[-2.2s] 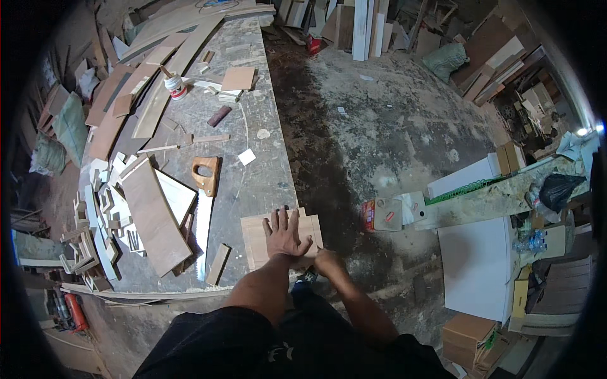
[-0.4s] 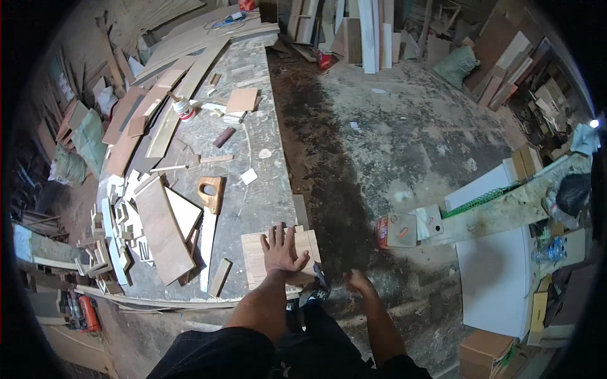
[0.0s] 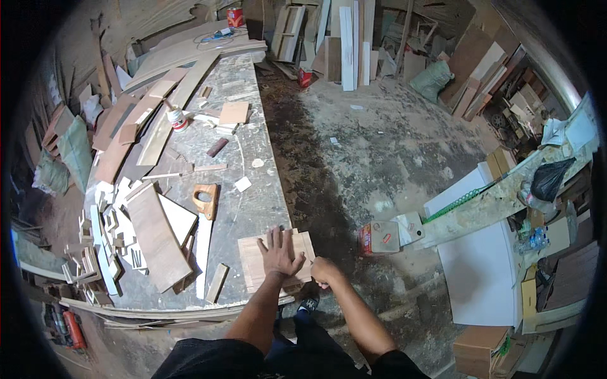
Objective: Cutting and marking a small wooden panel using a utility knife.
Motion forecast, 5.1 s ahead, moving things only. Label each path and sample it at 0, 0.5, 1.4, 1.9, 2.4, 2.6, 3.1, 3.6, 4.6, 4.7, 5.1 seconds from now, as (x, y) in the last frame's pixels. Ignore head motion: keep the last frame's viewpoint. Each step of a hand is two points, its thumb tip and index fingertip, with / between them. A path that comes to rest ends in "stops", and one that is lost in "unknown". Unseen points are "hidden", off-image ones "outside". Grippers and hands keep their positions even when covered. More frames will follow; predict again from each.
utility knife: (314, 268) (315, 270) (319, 271) (320, 274) (319, 271) (323, 270) (317, 271) (321, 268) (316, 269) (328, 267) (322, 269)
left hand: (307, 255)/(291, 230) (306, 281)/(300, 239) stops
right hand: (315, 273)/(317, 279) (315, 269)/(317, 268) (322, 283)/(323, 283) (321, 285)/(323, 286) (322, 281)/(325, 283) stops

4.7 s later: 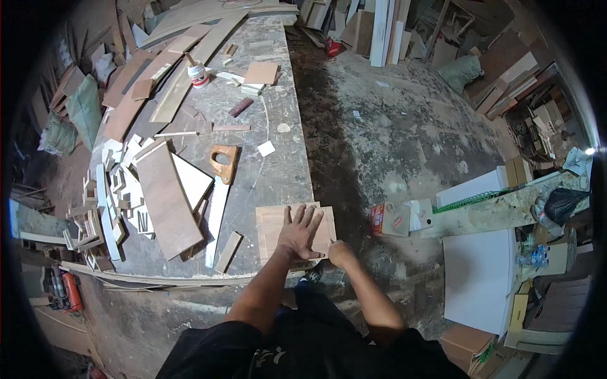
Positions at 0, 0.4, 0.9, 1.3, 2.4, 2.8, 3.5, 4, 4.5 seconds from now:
utility knife: (333, 244) (327, 245) (328, 244) (324, 249) stops
small light wooden panel: (302, 232) (295, 233) (293, 231) (293, 237) (295, 232) stops

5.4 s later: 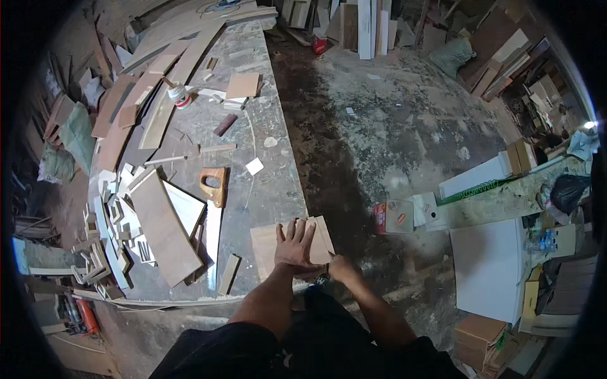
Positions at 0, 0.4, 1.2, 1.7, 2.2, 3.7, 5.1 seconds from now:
utility knife: (333, 257) (318, 260) (322, 248) (323, 259) (327, 263) (337, 257) (330, 262)
small light wooden panel: (298, 244) (287, 245) (285, 244) (287, 250) (293, 252) hidden (294, 250)
right hand: (324, 266)/(326, 267) (315, 272)/(317, 276) (326, 253)/(329, 259) (327, 266)/(327, 266) (329, 270)/(332, 272) stops

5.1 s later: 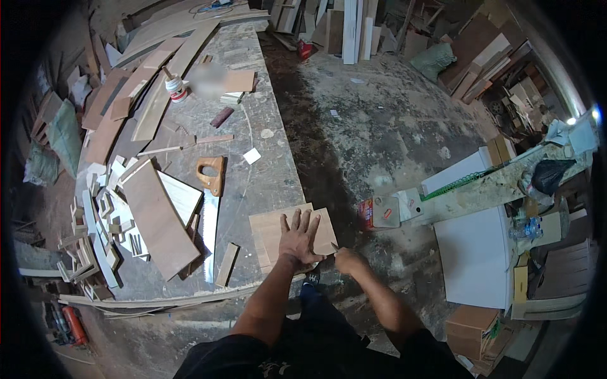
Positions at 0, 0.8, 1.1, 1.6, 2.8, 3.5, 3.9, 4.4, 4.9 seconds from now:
utility knife: (337, 248) (333, 248) (333, 247) (336, 247) (326, 257) (329, 253) (331, 252) (331, 251) (330, 243)
right hand: (334, 255)/(338, 258) (335, 255)/(337, 255) (332, 254)/(335, 256) (334, 254)/(338, 256) (346, 235)/(344, 246) (329, 241)/(329, 243) (335, 233)/(336, 237) (325, 248)/(335, 254) (328, 249)/(327, 245)

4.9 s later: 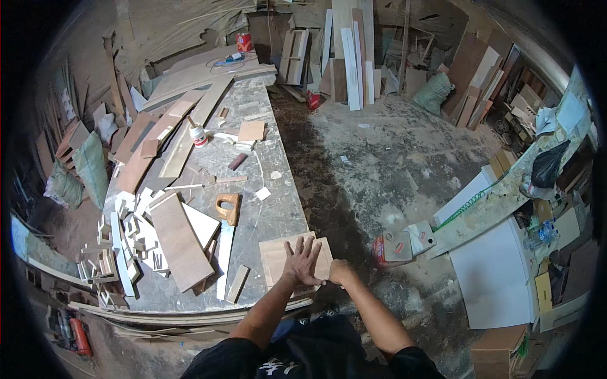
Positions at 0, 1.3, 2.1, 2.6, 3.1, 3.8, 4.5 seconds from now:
right hand: (332, 274)/(332, 271) (339, 283)/(339, 287) stops

